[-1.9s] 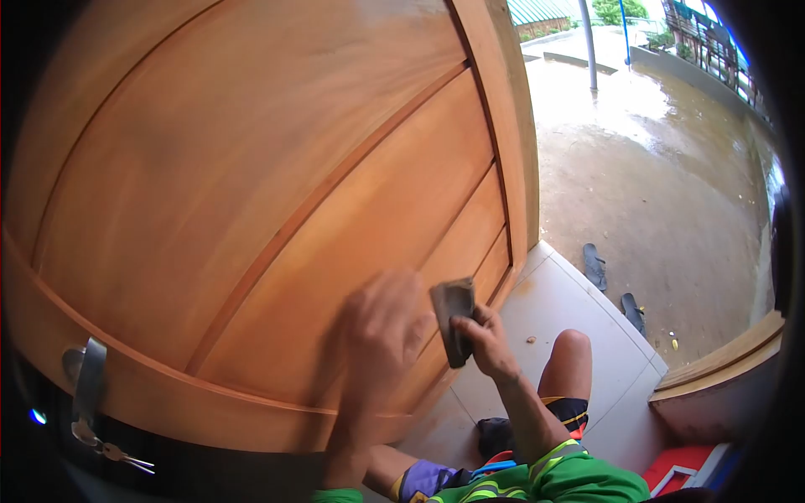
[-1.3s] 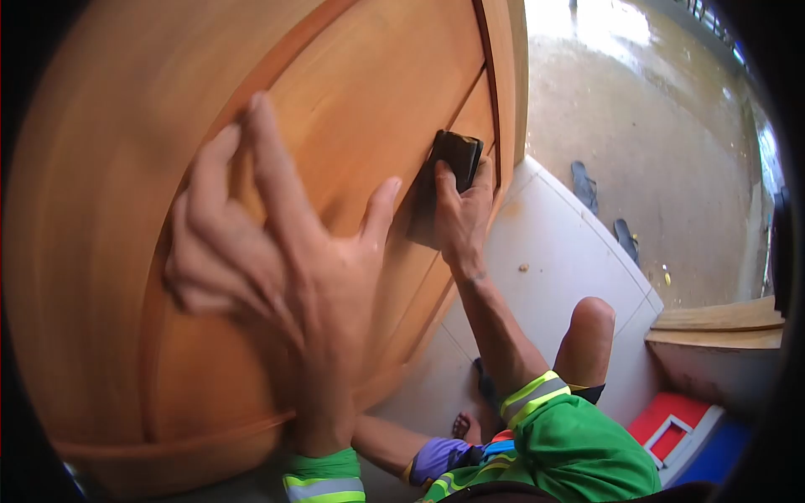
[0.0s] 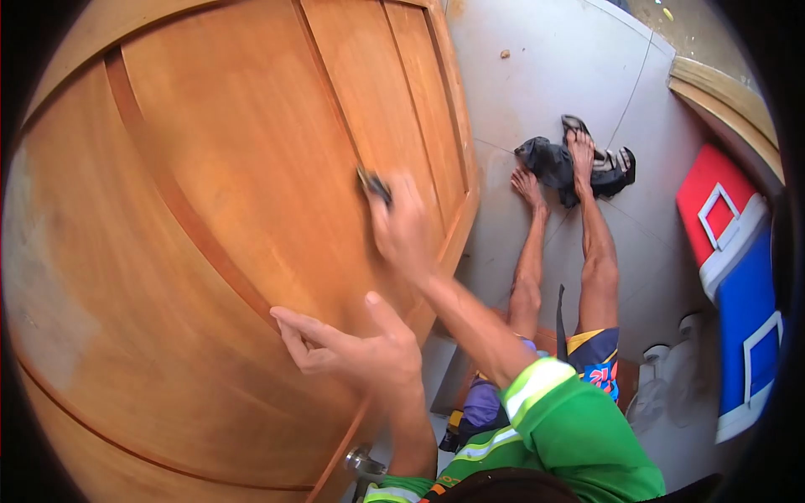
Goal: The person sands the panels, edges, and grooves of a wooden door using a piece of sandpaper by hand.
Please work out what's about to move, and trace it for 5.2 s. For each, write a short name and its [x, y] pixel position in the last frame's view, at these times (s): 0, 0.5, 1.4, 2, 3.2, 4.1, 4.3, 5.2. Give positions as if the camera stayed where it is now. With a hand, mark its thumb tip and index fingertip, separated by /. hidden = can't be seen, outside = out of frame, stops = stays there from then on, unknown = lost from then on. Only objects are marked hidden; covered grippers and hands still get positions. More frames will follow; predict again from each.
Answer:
dark folded sandpaper: [376, 191] [353, 142] [374, 181] [372, 177] [365, 188] [348, 149] [321, 80] [373, 204]
left hand: [368, 297]/[274, 314] [364, 303]/[289, 301] [370, 316]/[291, 308] [368, 320]/[297, 311] [364, 333]/[302, 319] [365, 335]/[300, 315] stops
right hand: [376, 192]/[377, 182] [357, 160]/[369, 152] [362, 178]/[369, 174] [357, 170]/[370, 169] [349, 170]/[363, 171] [335, 140]/[344, 142] [305, 73]/[321, 73] [360, 185]/[372, 183]

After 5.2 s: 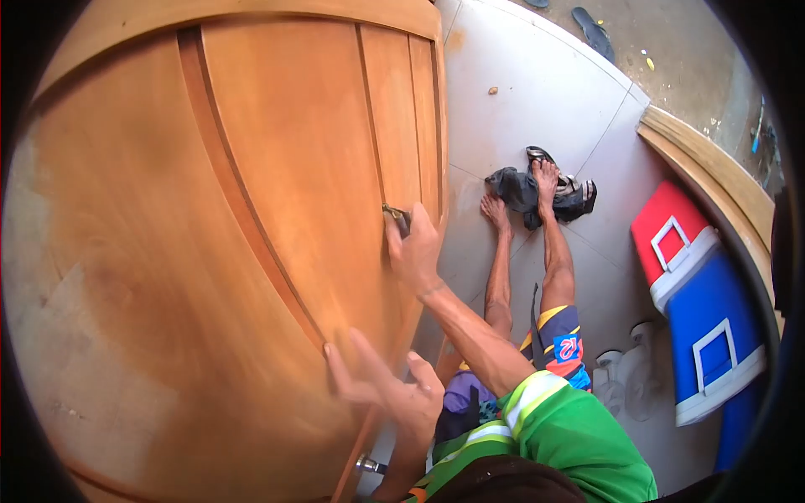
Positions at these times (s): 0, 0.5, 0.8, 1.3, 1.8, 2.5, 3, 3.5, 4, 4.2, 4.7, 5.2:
dark folded sandpaper: [398, 223] [397, 273] [401, 223] [393, 288] [404, 295] [390, 259] [391, 302] [389, 299] [387, 297] [400, 297] [413, 311] [426, 287]
left hand: [410, 356]/[347, 333] [401, 351]/[338, 333] [388, 338]/[328, 324] [380, 338]/[331, 320] [394, 351]/[357, 316] [363, 369]/[333, 325] [361, 370]/[341, 327] [359, 364]/[345, 324] [348, 356]/[344, 320] [352, 360]/[346, 324] [362, 360]/[361, 322] [342, 358]/[337, 326]
right hand: [386, 202]/[398, 201] [393, 270]/[404, 270] [390, 218]/[404, 220] [390, 282]/[399, 280] [401, 288]/[409, 284] [390, 268]/[398, 265] [393, 304]/[392, 296] [391, 300]/[395, 293] [390, 303]/[393, 295] [399, 303]/[401, 294] [398, 313]/[395, 313] [398, 308]/[392, 307]

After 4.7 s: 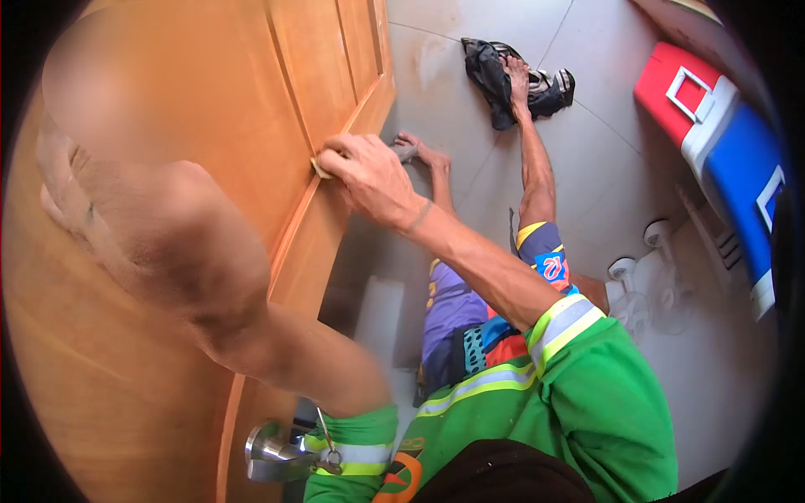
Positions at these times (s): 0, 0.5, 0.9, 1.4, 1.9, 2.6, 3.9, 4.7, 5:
dark folded sandpaper: [358, 160] [373, 114] [332, 162] [323, 110] [334, 99] [282, 88] hidden outside [238, 18]
left hand: [83, 103]/[131, 29] [109, 176]/[106, 90] [122, 176]/[109, 85] [125, 196]/[108, 124] [120, 172]/[110, 101] [116, 219]/[123, 154] [89, 167]/[62, 130] unknown
right hand: [333, 169]/[325, 167] [334, 166]/[320, 160] [341, 158]/[303, 167] [332, 154]/[310, 161] [330, 157]/[314, 159] [301, 88]/[268, 104] outside outside [235, 16]/[239, 13]

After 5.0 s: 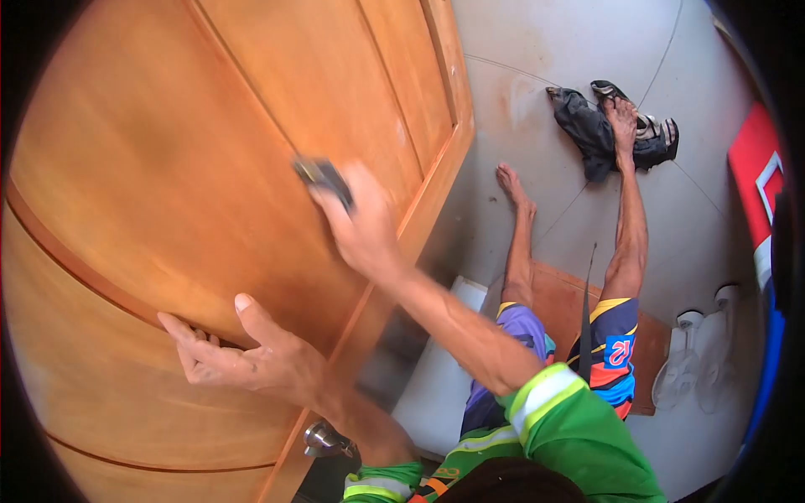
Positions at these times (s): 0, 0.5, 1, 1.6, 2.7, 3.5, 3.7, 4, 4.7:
dark folded sandpaper: [324, 184] [330, 188] [306, 249] [321, 160] [485, 271] [546, 97] [513, 58] outside [377, 228]
left hand: [235, 297]/[165, 312] [236, 315]/[173, 314] [251, 340]/[200, 306] [254, 376]/[204, 327] [463, 249]/[395, 183] [366, 102]/[292, 81] [332, 56]/[254, 42] [349, 104]/[301, 90] [359, 352]/[362, 382]
right hand: [321, 186]/[323, 174] [334, 199]/[335, 195] [320, 258]/[295, 233] [314, 181]/[337, 126] [500, 278]/[474, 223] [557, 105]/[544, 83] [529, 65]/[507, 39] [500, 2]/outside [395, 218]/[368, 248]

